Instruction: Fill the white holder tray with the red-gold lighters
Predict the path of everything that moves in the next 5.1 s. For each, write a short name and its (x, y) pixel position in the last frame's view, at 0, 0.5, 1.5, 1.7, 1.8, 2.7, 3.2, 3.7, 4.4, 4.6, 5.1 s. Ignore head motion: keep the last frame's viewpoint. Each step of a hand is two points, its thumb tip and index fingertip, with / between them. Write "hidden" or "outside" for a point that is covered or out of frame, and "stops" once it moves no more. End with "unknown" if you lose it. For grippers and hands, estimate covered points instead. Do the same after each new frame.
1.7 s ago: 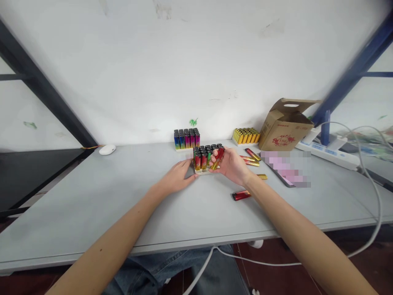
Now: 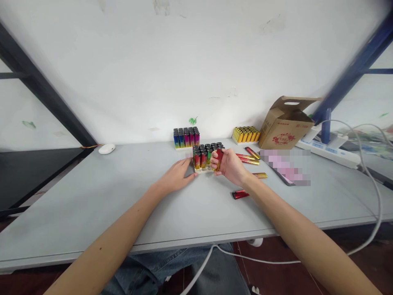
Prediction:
red-gold lighter: (219, 160) (217, 161) (217, 154) (216, 155) (215, 155) (210, 160) stops
red-gold lighter: (251, 161) (251, 161) (251, 161) (251, 161) (251, 161) (251, 161) (251, 161) (251, 161) (234, 156) (239, 144) (234, 143)
right hand: (220, 152)/(218, 157) (218, 153)/(216, 159) (216, 147)/(213, 150) (214, 150)/(210, 152) (213, 153)/(208, 153) (211, 160)/(209, 153) (241, 153)/(238, 151) (238, 153)/(233, 153) (230, 156)/(230, 157) (241, 137)/(239, 137) (236, 135)/(229, 138)

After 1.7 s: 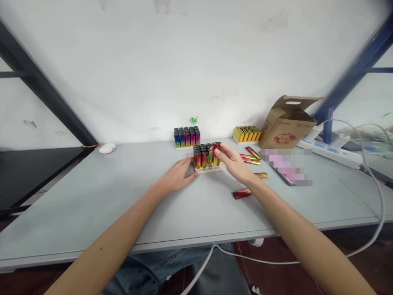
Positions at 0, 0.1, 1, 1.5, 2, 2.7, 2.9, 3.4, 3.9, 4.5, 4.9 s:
red-gold lighter: (217, 154) (216, 154) (211, 160) stops
red-gold lighter: (252, 161) (252, 161) (252, 161) (252, 161) (252, 161) (235, 155) (240, 144) (234, 142) (235, 142) (222, 156) (223, 157)
right hand: (215, 150)/(211, 152) (214, 152)/(209, 152) (212, 159)/(210, 153) (242, 152)/(239, 151) (239, 153)/(234, 152) (231, 156)/(231, 157) (243, 137)/(240, 136) (237, 134)/(230, 138) (243, 130)/(232, 142) (226, 144)/(222, 153) (225, 147)/(223, 155)

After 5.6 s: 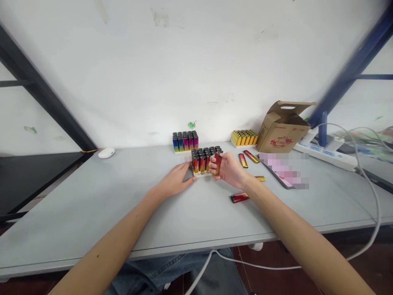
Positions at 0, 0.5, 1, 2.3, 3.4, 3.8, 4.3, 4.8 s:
red-gold lighter: (217, 164) (218, 161) (220, 155) (214, 163) stops
red-gold lighter: (243, 161) (243, 161) hidden hidden (233, 162) (234, 146) (237, 149) (232, 150)
right hand: (218, 157)/(217, 162) (219, 149)/(216, 157) (221, 152)/(216, 153) (225, 151)/(226, 148) (232, 161)/(232, 163) (233, 144)/(234, 142) (238, 141)/(235, 141) (239, 138)/(233, 146)

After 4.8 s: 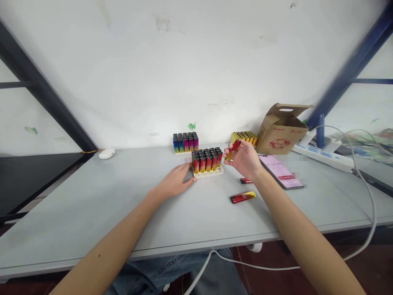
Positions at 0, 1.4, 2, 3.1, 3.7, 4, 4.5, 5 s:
red-gold lighter: (232, 151) (226, 158) (225, 159) (225, 156) (221, 162) stops
red-gold lighter: (251, 158) (251, 158) (251, 158) (251, 158) (251, 158) (251, 158) (247, 156) (233, 161)
right hand: (238, 140)/(233, 147) (229, 147)/(228, 156) (227, 152)/(226, 157) (223, 147)/(219, 153) (222, 159)/(219, 155) (220, 160)/(220, 152) (239, 158)/(240, 156) (231, 161)/(233, 162)

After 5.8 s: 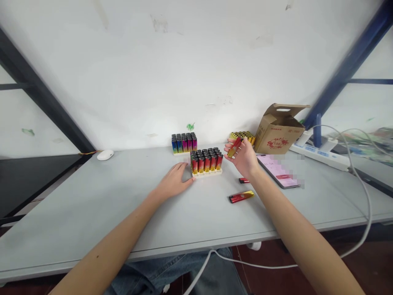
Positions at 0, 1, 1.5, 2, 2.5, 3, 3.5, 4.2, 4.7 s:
red-gold lighter: (235, 147) (211, 172) (213, 168) (213, 169) (211, 171) (211, 171) (210, 166) (204, 166) (204, 166)
right hand: (245, 135)/(228, 141) (210, 161)/(210, 173) (215, 156)/(217, 164) (214, 159)/(215, 165) (212, 162)/(212, 167) (211, 159)/(210, 167) (207, 159)/(204, 165) (203, 166)/(203, 162) (203, 166)/(204, 161)

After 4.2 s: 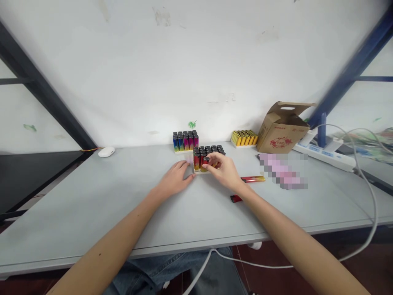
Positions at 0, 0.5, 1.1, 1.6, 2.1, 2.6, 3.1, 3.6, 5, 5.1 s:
red-gold lighter: (252, 179) (252, 179) (252, 179) (252, 179) (255, 178) (235, 152) hidden hidden (238, 153) (238, 153)
red-gold lighter: (243, 197) (243, 197) (243, 197) (243, 197) (238, 181) (235, 168) (232, 158) (236, 149) (222, 159) (221, 161)
right hand: (204, 165)/(205, 160) (205, 164)/(206, 160) (204, 163)/(203, 159) (214, 157)/(210, 151) (230, 191)/(235, 175) (223, 157)/(221, 152) (227, 160)/(223, 156) (227, 150)/(231, 149) (222, 152)/(223, 158) (220, 154)/(221, 160)

